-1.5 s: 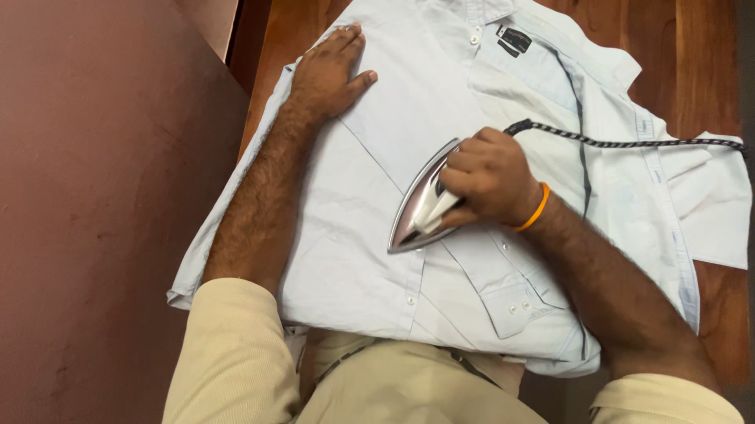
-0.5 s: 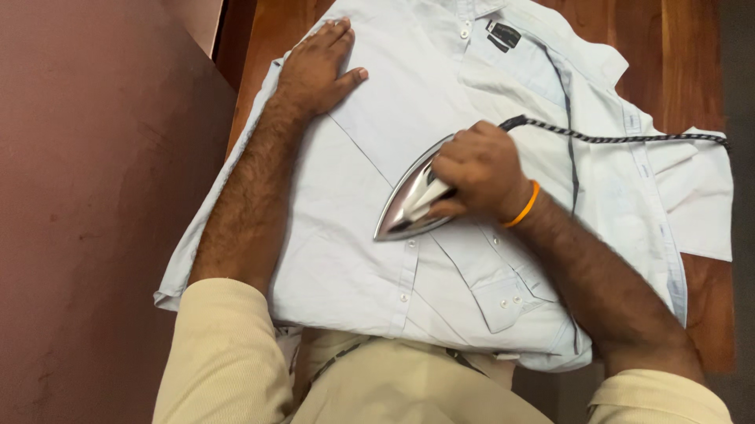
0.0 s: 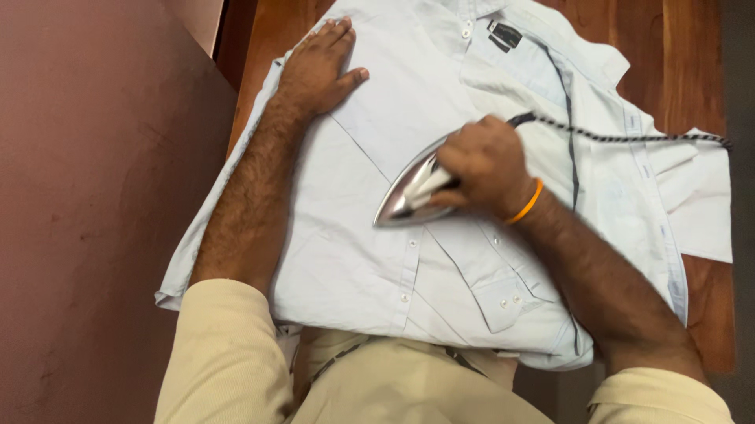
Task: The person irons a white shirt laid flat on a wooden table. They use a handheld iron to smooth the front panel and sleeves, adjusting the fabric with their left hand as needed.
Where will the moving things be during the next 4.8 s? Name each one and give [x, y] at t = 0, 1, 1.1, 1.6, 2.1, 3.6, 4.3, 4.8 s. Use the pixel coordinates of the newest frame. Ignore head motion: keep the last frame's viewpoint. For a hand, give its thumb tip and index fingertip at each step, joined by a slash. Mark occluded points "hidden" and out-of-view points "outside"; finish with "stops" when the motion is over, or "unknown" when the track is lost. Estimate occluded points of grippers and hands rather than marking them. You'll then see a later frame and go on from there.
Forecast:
chrome clothes iron: [434, 180] [440, 173] [452, 161] [418, 195] [427, 186] [439, 157] [439, 155] [446, 155]
right hand: [419, 202]/[457, 169] [421, 191]/[462, 160] [428, 176]/[472, 145] [404, 214]/[437, 180] [407, 203]/[443, 173] [415, 176]/[462, 150] [432, 161]/[471, 145] [436, 155]/[469, 135]

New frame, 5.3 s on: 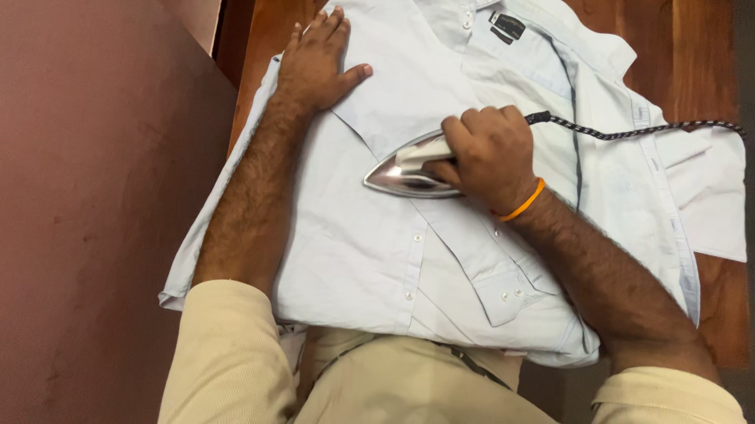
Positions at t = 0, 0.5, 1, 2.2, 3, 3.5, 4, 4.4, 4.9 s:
chrome clothes iron: [434, 161] [447, 145] [433, 165] [436, 153] [435, 157] [434, 158] [433, 157] [430, 161] [429, 166]
left hand: [368, 71]/[342, 19] [369, 67]/[343, 17] [369, 65]/[343, 16] [367, 74]/[351, 28] [364, 68]/[348, 26] [355, 58]/[345, 30] stops
right hand: [431, 167]/[456, 143] [439, 149]/[469, 129] [425, 174]/[447, 143] [426, 156]/[454, 127] [420, 159]/[454, 121] [420, 159]/[454, 124] [417, 159]/[454, 125] [418, 169]/[457, 143] [417, 179]/[458, 148]

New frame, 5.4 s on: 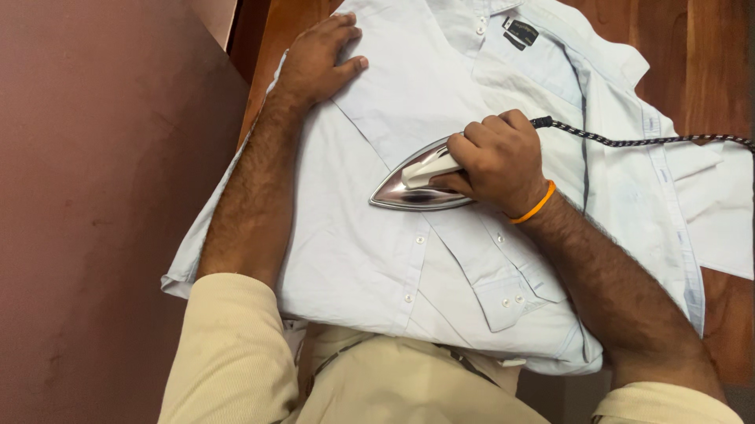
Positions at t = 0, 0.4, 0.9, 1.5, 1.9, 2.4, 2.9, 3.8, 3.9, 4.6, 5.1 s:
left hand: [363, 63]/[356, 31] [357, 51]/[350, 19] [337, 39]/[344, 24] [313, 34]/[286, 28] [313, 29]/[284, 2] [314, 31]/[288, 18] [318, 19]/[288, 9] [374, 79]/[364, 25] [375, 77]/[361, 25] [371, 80]/[350, 17] [344, 43]/[336, 29]
right hand: [427, 179]/[463, 153] [427, 179]/[463, 155] [425, 177]/[465, 154] [429, 171]/[465, 153] [432, 169]/[464, 152] [429, 171]/[464, 147] [430, 171]/[462, 145] [423, 180]/[451, 149] [422, 178]/[455, 149] [427, 173]/[455, 146] [433, 171]/[452, 141]

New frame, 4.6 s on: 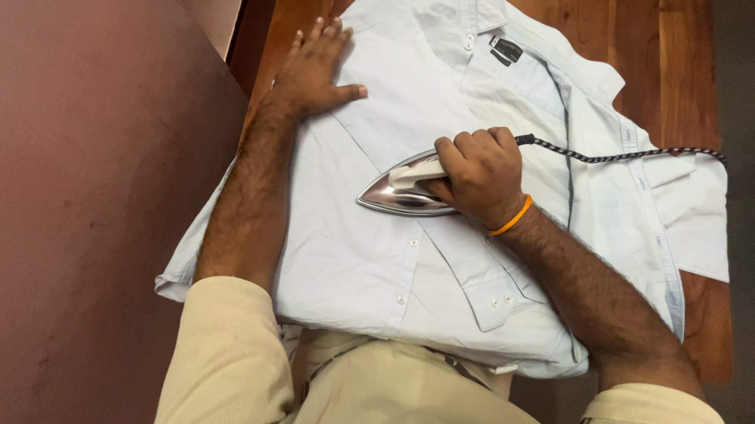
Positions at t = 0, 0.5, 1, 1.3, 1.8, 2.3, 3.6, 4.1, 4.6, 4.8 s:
chrome clothes iron: [425, 181] [425, 181] [425, 181] [425, 180] [443, 160] [427, 185] [367, 134] [372, 78] [389, 62] [393, 66]
left hand: [366, 92]/[347, 33] [341, 57]/[334, 44] [350, 76]/[340, 43] [352, 76]/[342, 47] [351, 73]/[342, 47] [355, 71]/[341, 41] [344, 44]/[340, 36] [337, 37]/[337, 32] [313, 49]/[324, 37] [321, 44]/[322, 39]
right hand: [420, 179]/[446, 153] [425, 178]/[443, 148] [425, 176]/[442, 149] [426, 174]/[443, 148] [443, 156]/[463, 135] [417, 194]/[443, 160] [347, 129]/[385, 108] [365, 58]/[381, 28] [396, 39]/[400, 7] [403, 46]/[406, 13]

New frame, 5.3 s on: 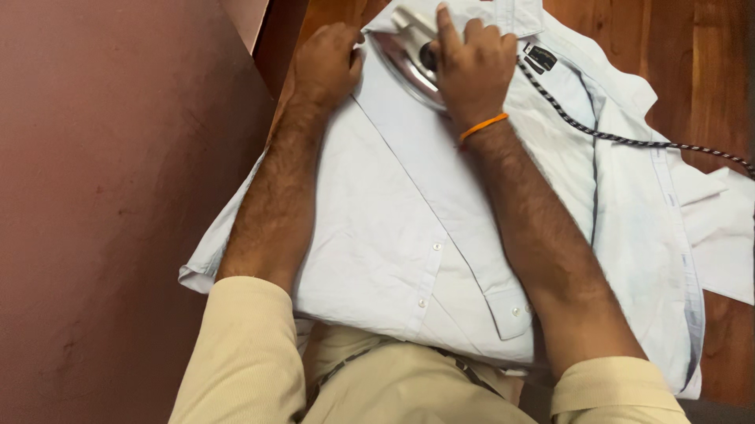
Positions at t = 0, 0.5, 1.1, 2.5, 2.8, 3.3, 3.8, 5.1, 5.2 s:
chrome clothes iron: [425, 60] [413, 82] [440, 58] [420, 70] [415, 80] [440, 39] [447, 37] [451, 28] [451, 31]
left hand: [358, 49]/[358, 41] [351, 51]/[352, 49] [353, 55]/[351, 47] [352, 57]/[353, 46] [351, 54]/[353, 47] [375, 67]/[356, 44] stops
right hand: [432, 38]/[442, 4] [423, 64]/[437, 36] [455, 40]/[466, 5] [444, 63]/[442, 35] [443, 71]/[430, 40] [462, 46]/[458, 10] [477, 42]/[471, 7] [470, 30]/[479, 7] [469, 37]/[480, 6]

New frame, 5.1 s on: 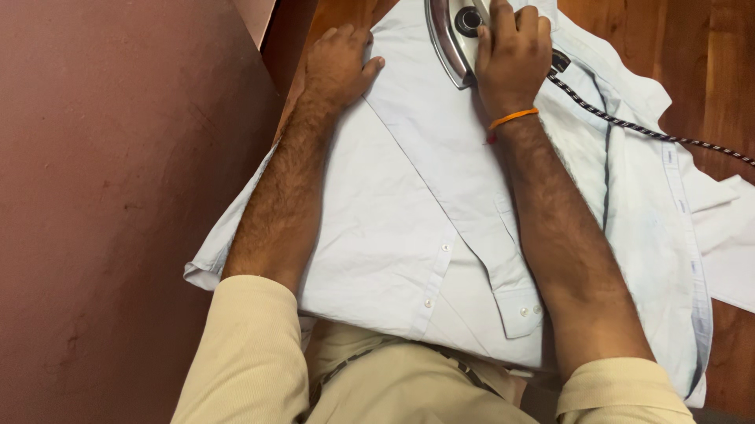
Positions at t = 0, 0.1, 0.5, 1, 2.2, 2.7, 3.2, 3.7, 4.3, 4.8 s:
chrome clothes iron: [464, 27] [463, 30] [440, 63] [439, 72] [416, 101] [415, 113] [437, 95] [407, 133] [434, 65] [455, 48]
left hand: [380, 61]/[363, 42] [380, 61]/[363, 42] [370, 54]/[366, 45] [363, 52]/[367, 49] [363, 50]/[367, 43] [370, 53]/[369, 43] [374, 55]/[369, 42] [374, 56]/[369, 45] [383, 59]/[368, 44] [403, 76]/[381, 32]
right hand: [483, 30]/[493, 7] [482, 37]/[495, 6] [473, 75]/[473, 37] [472, 81]/[474, 60] [432, 86]/[426, 55] [417, 109]/[435, 73] [442, 76]/[461, 51] [410, 122]/[439, 116] [436, 42]/[464, 34] [461, 27]/[483, 13]

